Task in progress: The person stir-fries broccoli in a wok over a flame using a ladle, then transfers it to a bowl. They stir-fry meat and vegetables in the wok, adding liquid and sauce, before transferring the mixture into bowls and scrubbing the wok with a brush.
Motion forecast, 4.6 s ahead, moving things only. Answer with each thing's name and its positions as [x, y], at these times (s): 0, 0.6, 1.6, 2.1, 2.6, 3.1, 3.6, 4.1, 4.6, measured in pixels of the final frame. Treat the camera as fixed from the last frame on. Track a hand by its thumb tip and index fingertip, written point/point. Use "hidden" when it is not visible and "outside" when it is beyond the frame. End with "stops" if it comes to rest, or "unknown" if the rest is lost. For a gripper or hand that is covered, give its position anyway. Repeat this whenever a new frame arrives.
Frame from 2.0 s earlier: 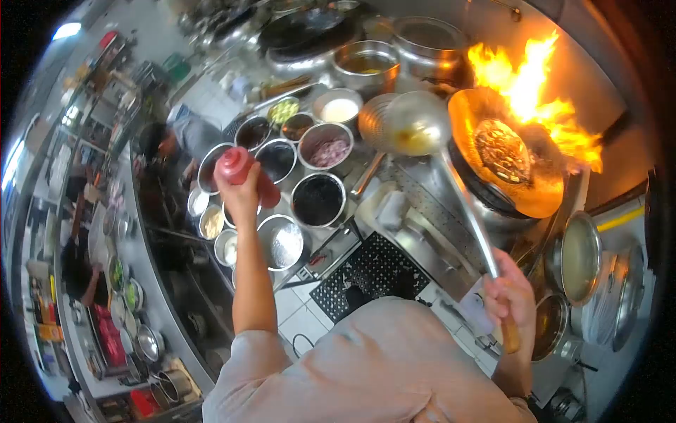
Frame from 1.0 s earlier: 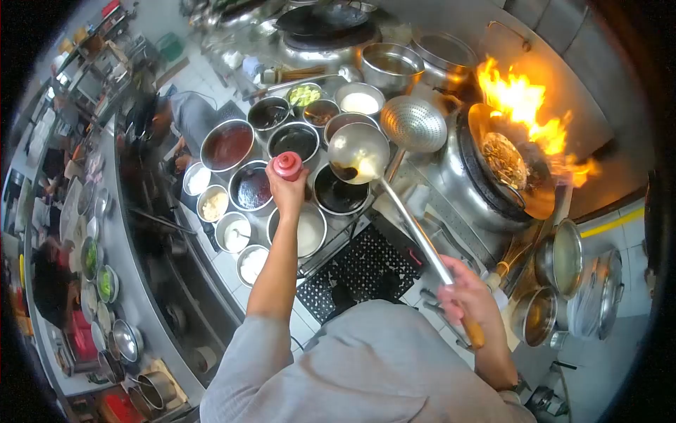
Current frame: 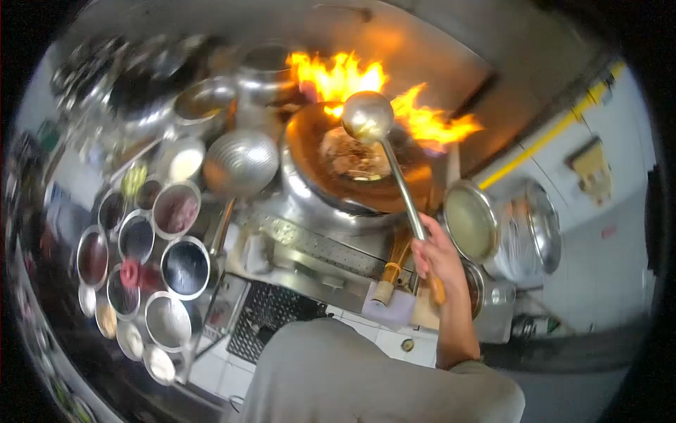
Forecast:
long steel ladle with wooden handle: [395, 169] [212, 289] [212, 281] [402, 177] [413, 183] [401, 169] [408, 191] [421, 160] [402, 83]
right hand: [416, 246]/[416, 217] [288, 350]/[273, 316] [302, 351]/[283, 321] [419, 229]/[418, 205] [425, 230]/[423, 211] [419, 235]/[420, 211] [438, 258]/[435, 227] [431, 219]/[435, 196] [412, 148]/[409, 131]

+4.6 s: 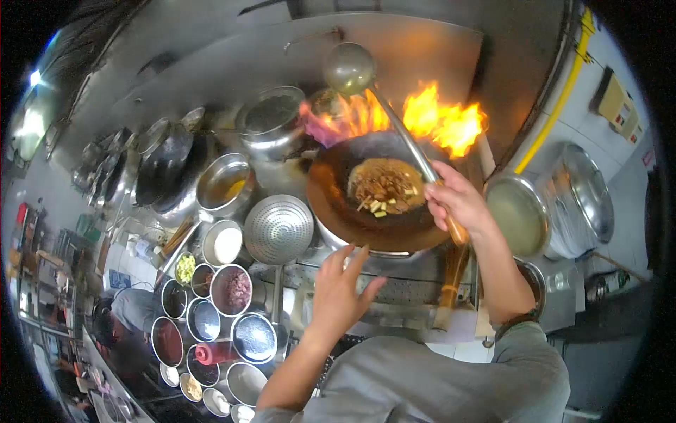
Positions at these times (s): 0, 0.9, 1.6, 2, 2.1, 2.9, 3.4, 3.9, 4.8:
long steel ladle with wooden handle: [393, 118] [381, 89] [509, 139] [286, 230] [262, 252] [236, 267] [229, 257] [267, 126] [234, 245]
left hand: [377, 279]/[363, 252] [254, 356]/[243, 345] [309, 330]/[306, 315] [284, 291]/[260, 275] [276, 280]/[248, 268] [291, 348]/[268, 327] [277, 357]/[258, 339] [252, 380]/[233, 367] [189, 407]/[183, 394]
right hand: [426, 190]/[420, 167] [394, 93]/[397, 97] [534, 206]/[532, 182] [353, 298]/[345, 265] [323, 303]/[314, 274] [281, 305]/[277, 283] [296, 298]/[281, 269] [285, 154]/[285, 146] [299, 302]/[290, 272]

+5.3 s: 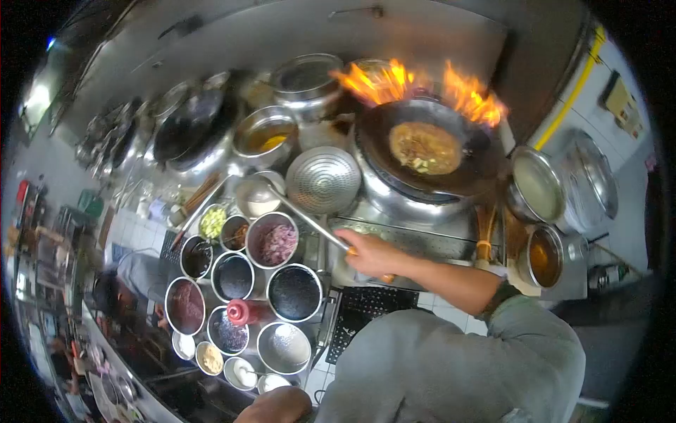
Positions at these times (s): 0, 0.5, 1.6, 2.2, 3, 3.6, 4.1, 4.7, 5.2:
long steel ladle with wooden handle: [296, 209] [303, 211] [294, 211] [299, 211] [477, 160] [486, 162] [487, 154] [481, 168] [458, 157]
right hand: [350, 258]/[337, 234] [351, 256]/[339, 235] [342, 257]/[335, 234] [346, 250]/[337, 233] [507, 211]/[499, 195] [521, 219]/[512, 202] [513, 216]/[510, 196] [505, 209]/[503, 187] [496, 205]/[492, 197]

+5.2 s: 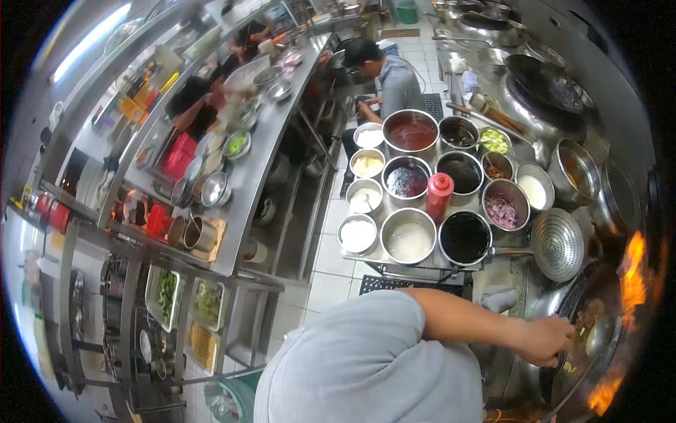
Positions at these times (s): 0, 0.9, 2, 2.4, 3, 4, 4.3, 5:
long steel ladle with wooden handle: [586, 370] [588, 400] [585, 384] [585, 393] [568, 247] [588, 268] [588, 371] [578, 392]
large black wok: [586, 333] [580, 345] [584, 342] stops
grey-white cloth: [499, 299] [499, 299] [499, 299] [499, 299] [499, 299] [506, 285] [496, 298] [508, 291]
left hand: [548, 370]/[562, 353] [560, 386]/[565, 379] [536, 342]/[550, 332] [548, 355]/[562, 345] [515, 313]/[526, 299] [505, 297]/[510, 279] [510, 312]/[509, 282] [529, 290]/[525, 296]
right hand: [543, 418]/[547, 413] outside outside outside [537, 318]/[551, 301] [550, 358]/[560, 336] outside/[549, 416] outside

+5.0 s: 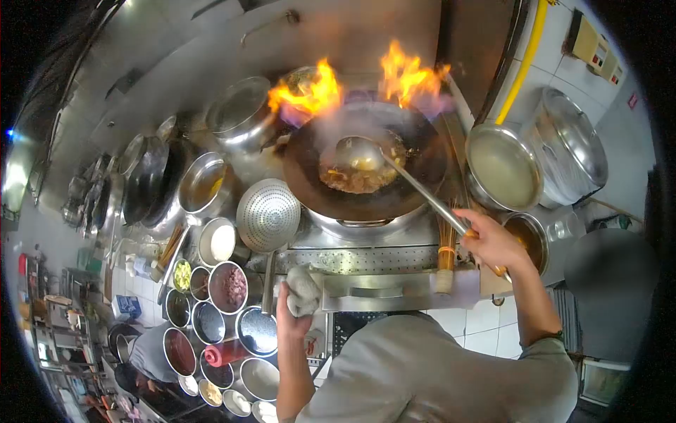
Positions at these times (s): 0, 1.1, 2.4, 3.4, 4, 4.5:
long steel ladle with wooden handle: [406, 178] [414, 178] [428, 190] [418, 177] [530, 302] [533, 299]
grey-white cloth: [302, 290] [367, 242] [356, 263] [355, 257] [359, 228] [359, 227]
left hand: [289, 287]/[301, 278] [369, 224]/[376, 225] [348, 245]/[356, 246] [349, 238]/[358, 242] [353, 210]/[362, 211] [353, 209]/[364, 208]
right hand: [464, 244]/[455, 213] [490, 219]/[475, 196] [519, 250]/[507, 222] [490, 271]/[486, 240] [505, 384]/[531, 354] [495, 376]/[523, 349]

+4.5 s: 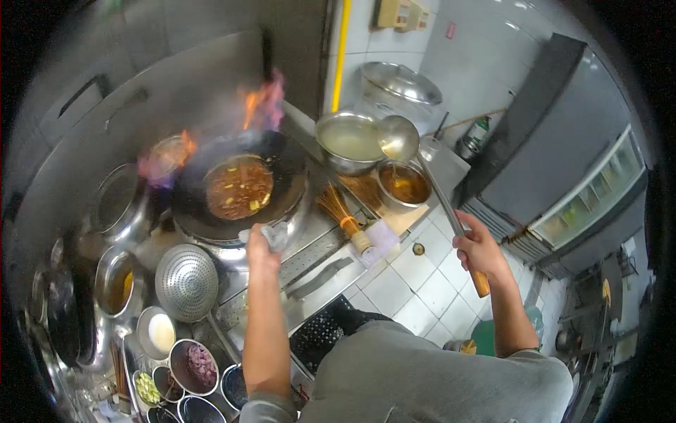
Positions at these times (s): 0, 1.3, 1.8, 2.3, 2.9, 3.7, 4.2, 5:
long steel ladle with wooden handle: [431, 180] [251, 177] [279, 163] [271, 150] [214, 378] outside outside outside
large black wok: [239, 185] [229, 189] [232, 182] [247, 185] outside outside outside outside
grey-white cloth: [269, 236] [264, 237] [264, 237] [284, 257] [406, 405] outside outside outside
left hand: [257, 224]/[265, 220] [254, 224]/[262, 219] [252, 220]/[260, 220] [272, 246]/[275, 243] [402, 413]/[389, 409] outside outside outside
right hand: [456, 243]/[457, 215] [293, 210]/[284, 191] [326, 201]/[313, 177] [358, 175]/[334, 157] [343, 285]/[289, 284] outside outside outside

